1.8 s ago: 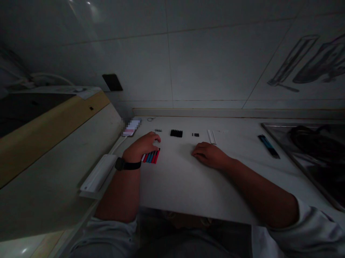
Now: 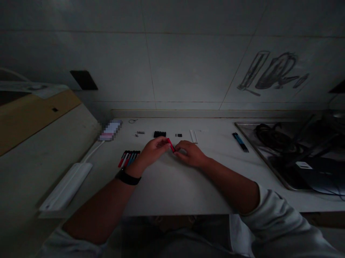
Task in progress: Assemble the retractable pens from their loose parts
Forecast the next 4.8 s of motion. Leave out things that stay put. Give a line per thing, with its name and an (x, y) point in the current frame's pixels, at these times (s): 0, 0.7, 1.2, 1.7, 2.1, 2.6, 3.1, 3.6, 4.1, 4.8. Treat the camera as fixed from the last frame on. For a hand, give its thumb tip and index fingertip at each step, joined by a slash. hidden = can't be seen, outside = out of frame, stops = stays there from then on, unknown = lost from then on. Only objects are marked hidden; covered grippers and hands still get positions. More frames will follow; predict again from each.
red pen barrel with black clip: (171, 146) (168, 145) (168, 144) (168, 144) (169, 147) (171, 147) (174, 148) (179, 159) (182, 165) (183, 163)
left hand: (170, 145)/(170, 143) (168, 143)/(167, 142) (168, 143)/(167, 141) (169, 145)/(170, 143) (171, 149)/(172, 148) (172, 149)/(173, 147) (173, 150)/(174, 147) (140, 131)/(140, 126) (140, 140)/(139, 134) (158, 140)/(159, 140)
right hand: (175, 153)/(175, 153) (211, 131)/(209, 128) (213, 126)/(212, 126) (190, 134)/(189, 132) (180, 145)/(179, 146) (178, 148)/(176, 143) (177, 152)/(175, 149) (185, 160)/(181, 161) (186, 166)/(185, 166) (182, 142)/(179, 139)

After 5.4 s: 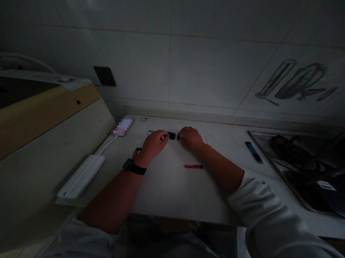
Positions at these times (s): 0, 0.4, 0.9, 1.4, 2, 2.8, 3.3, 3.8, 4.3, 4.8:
black pen grip section: (178, 136) (182, 134) (192, 143) (189, 145) (186, 146) stops
small silver pen tip: (164, 137) (166, 137) (178, 143) (179, 145) (181, 146) (182, 147) hidden hidden hidden hidden
left hand: (167, 138)/(169, 137) (168, 138)/(170, 137) (178, 145)/(178, 143) (179, 147)/(179, 145) (182, 148)/(180, 146) (182, 149)/(180, 148) (183, 149)/(181, 148) (182, 148)/(181, 147) stops
right hand: (182, 138)/(178, 136) (184, 135)/(181, 134) (193, 145)/(189, 143) (193, 147)/(189, 144) (190, 149)/(189, 147) (189, 149)/(188, 148) (191, 149)/(188, 150) (189, 150)/(187, 147) stops

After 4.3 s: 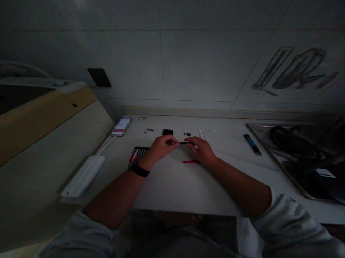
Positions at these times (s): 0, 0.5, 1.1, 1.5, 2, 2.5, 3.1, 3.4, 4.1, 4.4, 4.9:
small silver pen tip: hidden hidden hidden hidden hidden hidden (177, 147) (175, 140) (175, 141) stops
right hand: (187, 145)/(184, 142) (186, 145)/(184, 143) (186, 146)/(184, 143) (186, 146)/(184, 145) (186, 147)/(184, 145) (186, 147)/(185, 145) (185, 150)/(183, 147) (192, 139)/(190, 134) (196, 138)/(194, 138) (198, 138)/(196, 138) (192, 138)/(190, 139)

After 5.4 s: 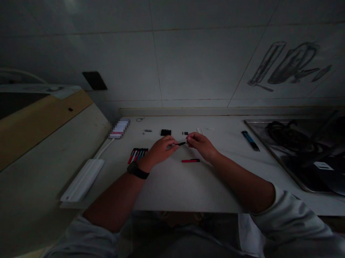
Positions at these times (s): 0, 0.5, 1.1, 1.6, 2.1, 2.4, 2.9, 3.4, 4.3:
black pen grip section: (181, 143) (181, 143) (176, 134) (177, 135) (177, 137) (178, 141) (178, 142) (180, 142) (174, 135)
small silver pen tip: (176, 145) hidden hidden hidden (173, 139) (173, 141) (173, 142) (175, 142) (170, 137)
thin white ink refill: hidden hidden (203, 135) (203, 135) (201, 142) (188, 141) (186, 142) (187, 141) (180, 133)
left hand: (178, 146)/(179, 147) (178, 145)/(179, 147) (173, 137)/(175, 140) (174, 138)/(175, 142) (174, 140)/(175, 140) (175, 143)/(175, 141) (175, 144)/(176, 142) (176, 144)/(177, 143) (171, 138)/(171, 137)
right hand: (187, 138)/(188, 140) (185, 140)/(187, 140) (206, 132)/(204, 131) (211, 139)/(206, 139) (204, 145)/(202, 146) (193, 142)/(189, 142) (191, 141)/(188, 142) (187, 145)/(184, 138) (190, 157)/(190, 155)

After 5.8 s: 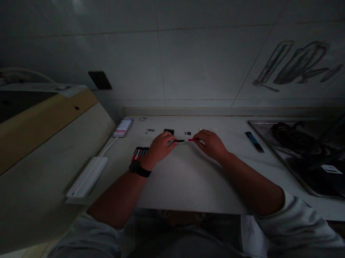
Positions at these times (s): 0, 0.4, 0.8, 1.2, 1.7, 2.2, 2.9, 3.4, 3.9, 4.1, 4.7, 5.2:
red pen barrel with black clip: (195, 140) (194, 142) (193, 142) (192, 142) (192, 142) (192, 142) (192, 142) (192, 143) (190, 136) (189, 135) (239, 117) (247, 135)
black pen grip section: (180, 140) (182, 142) (182, 143) (181, 143) (180, 143) (181, 143) (181, 144) (182, 143) (178, 137) (177, 137) (230, 128) (252, 146)
small silver pen tip: hidden hidden hidden hidden (175, 143) (175, 144) (175, 144) (174, 142) (173, 139) (173, 138) (225, 133) hidden
right hand: (195, 141)/(193, 140) (192, 143)/(190, 142) (192, 143)/(190, 142) (191, 143)/(190, 142) (192, 143)/(190, 142) (192, 143)/(189, 143) (191, 144)/(189, 143) (191, 144)/(189, 143) (194, 139)/(195, 132) (196, 135)/(198, 134) (243, 111)/(244, 110) (244, 129)/(243, 129)

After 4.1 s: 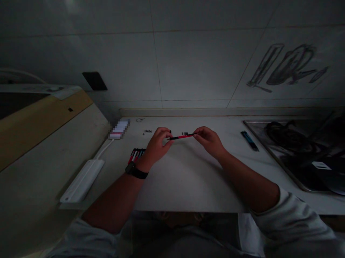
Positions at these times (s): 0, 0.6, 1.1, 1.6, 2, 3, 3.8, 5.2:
red pen barrel with black clip: (187, 135) (235, 117) (243, 135) (243, 137) (244, 138) hidden (243, 137) (243, 137)
red pen barrel with black clip: hidden hidden hidden hidden hidden hidden (145, 157) (177, 151)
black pen grip section: (175, 138) (226, 128) (248, 145) (250, 146) (251, 147) hidden (249, 147) (249, 147)
small silver pen tip: (170, 139) (221, 133) hidden hidden hidden hidden hidden hidden
left hand: (173, 141)/(173, 138) (176, 144)/(176, 138) (175, 144)/(176, 140) (176, 144)/(177, 140) (175, 145)/(177, 141) (171, 142)/(172, 137) (146, 150)/(148, 144) (173, 152)/(174, 151)
right hand: (193, 135)/(195, 134) (238, 111)/(239, 110) (240, 129)/(238, 129) (241, 131)/(240, 130) (242, 134)/(241, 132) (222, 121)/(220, 114) (186, 153)/(182, 152) (184, 154)/(180, 147)

